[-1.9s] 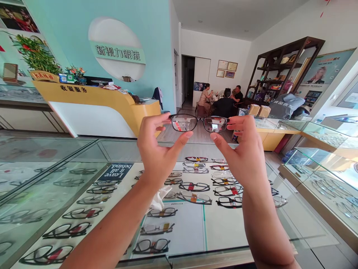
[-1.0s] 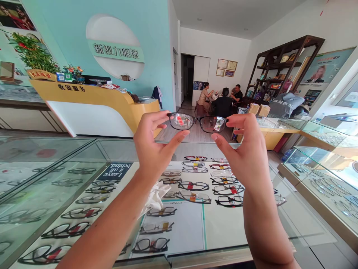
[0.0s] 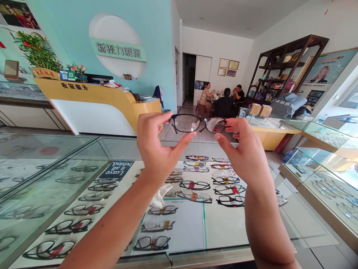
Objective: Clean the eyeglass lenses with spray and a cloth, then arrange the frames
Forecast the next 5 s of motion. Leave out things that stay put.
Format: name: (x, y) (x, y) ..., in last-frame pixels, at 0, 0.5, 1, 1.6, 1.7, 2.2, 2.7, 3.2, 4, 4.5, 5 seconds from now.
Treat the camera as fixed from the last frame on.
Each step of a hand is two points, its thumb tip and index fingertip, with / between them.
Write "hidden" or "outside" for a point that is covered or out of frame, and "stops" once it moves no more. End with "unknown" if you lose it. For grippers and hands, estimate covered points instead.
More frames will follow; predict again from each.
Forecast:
black-framed eyeglasses with red tag: (202, 123) (202, 123) (202, 122) (201, 122) (202, 122) (202, 122) (203, 123) (203, 123) (200, 122) (199, 122) (205, 130)
left hand: (196, 136)/(174, 114) (195, 134)/(176, 113) (195, 134)/(175, 113) (193, 133)/(176, 114) (193, 132)/(176, 115) (193, 133)/(177, 115) (195, 135)/(175, 114) (197, 136)/(175, 115) (192, 134)/(172, 112) (191, 130)/(176, 113) (201, 140)/(187, 120)
right hand: (219, 135)/(225, 125) (221, 135)/(228, 125) (222, 135)/(228, 123) (222, 136)/(230, 123) (223, 136)/(229, 123) (222, 136)/(230, 124) (222, 136)/(229, 123) (221, 135)/(226, 123) (229, 124)/(226, 124) (228, 123)/(220, 119) (216, 133)/(210, 132)

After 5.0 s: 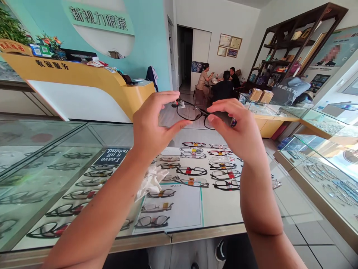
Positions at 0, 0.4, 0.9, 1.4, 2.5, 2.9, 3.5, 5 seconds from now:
black-framed eyeglasses with red tag: (201, 114) (200, 120) (197, 118) (191, 112) (192, 118) (198, 141) (192, 169) (191, 163)
clear-framed eyeglasses: (169, 159) (169, 159) (169, 159) (169, 159) (169, 159) (169, 159) hidden (191, 111)
left hand: (196, 125)/(180, 100) (193, 129)/(184, 99) (191, 121)/(178, 96) (193, 118)/(192, 123) (190, 120)/(187, 120) (194, 141)/(192, 141) (192, 160)/(192, 162) (190, 114)/(185, 117)
right hand: (213, 117)/(207, 115) (207, 124)/(204, 127) (201, 119)/(200, 123) (194, 119)/(190, 119) (192, 124)/(198, 125) (211, 120)/(222, 129) (212, 134)/(218, 137) (211, 126)/(221, 131)

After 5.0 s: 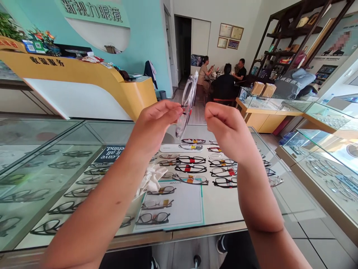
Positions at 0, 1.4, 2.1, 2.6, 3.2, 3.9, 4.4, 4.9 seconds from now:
clear-framed eyeglasses: (187, 106) (176, 96) (189, 104) (195, 98) (155, 83) (192, 97) (210, 135) (208, 137)
small white spray bottle: (141, 140) (141, 140) (141, 140) (141, 140) (141, 140) (141, 140) (145, 138) (153, 144)
left hand: (185, 109)/(180, 113) (175, 106)/(175, 107) (187, 114)/(188, 116) (183, 108)/(182, 110) (152, 88)/(150, 97) (180, 114)/(171, 110) (151, 137)/(135, 127) unknown
right hand: (208, 122)/(219, 128) (223, 104)/(220, 106) (193, 109)/(193, 115) (199, 112)/(203, 118) (191, 107)/(196, 122) (179, 128)/(175, 123) (199, 147)/(195, 139) (199, 149)/(195, 148)

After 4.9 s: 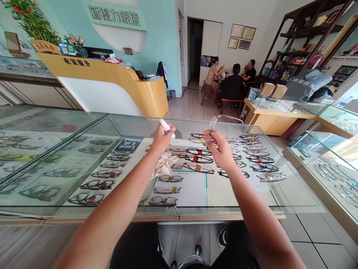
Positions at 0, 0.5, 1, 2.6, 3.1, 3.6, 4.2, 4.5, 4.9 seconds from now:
clear-framed eyeglasses: (215, 129) (211, 130) (204, 135) (207, 137) stops
small white spray bottle: (167, 133) (183, 140) (177, 141) (174, 131) (161, 132) (160, 130) (160, 133) stops
right hand: (207, 139)/(204, 139) (204, 141)/(200, 140) (201, 143)/(196, 146) (207, 138)/(199, 140) (208, 138)/(200, 140) (207, 138)/(200, 140) stops

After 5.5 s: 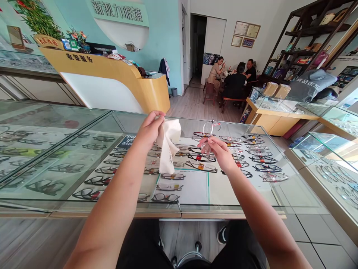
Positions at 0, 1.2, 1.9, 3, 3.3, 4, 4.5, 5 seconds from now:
clear-framed eyeglasses: (208, 138) (165, 159) hidden hidden hidden hidden hidden hidden
left hand: (166, 118)/(164, 117) (79, 154)/(56, 140) unknown
right hand: (208, 139)/(201, 145) (174, 158)/(174, 166) (144, 189)/(139, 174) (211, 192)/(208, 182) (246, 170)/(234, 175) (276, 161)/(290, 151) (328, 165)/(292, 141) (337, 149)/(302, 156)

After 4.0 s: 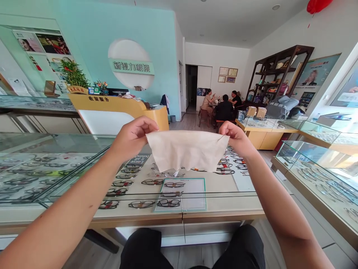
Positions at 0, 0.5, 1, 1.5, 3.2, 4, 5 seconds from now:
cream cleaning cloth: (187, 151) (182, 150) (183, 147) (183, 155) (189, 183) (192, 182) (199, 169)
left hand: (161, 137)/(154, 131) (158, 136)/(149, 129) (156, 133)/(149, 130) (139, 139)/(138, 139) (172, 144)/(169, 143) (191, 159)/(186, 163) (182, 171)/(183, 176)
right hand: (218, 139)/(225, 137) (222, 134)/(223, 132) (225, 129)/(224, 136) (231, 135)/(234, 141) (220, 223)/(211, 229) (189, 161)/(195, 164) (208, 143)/(214, 148)

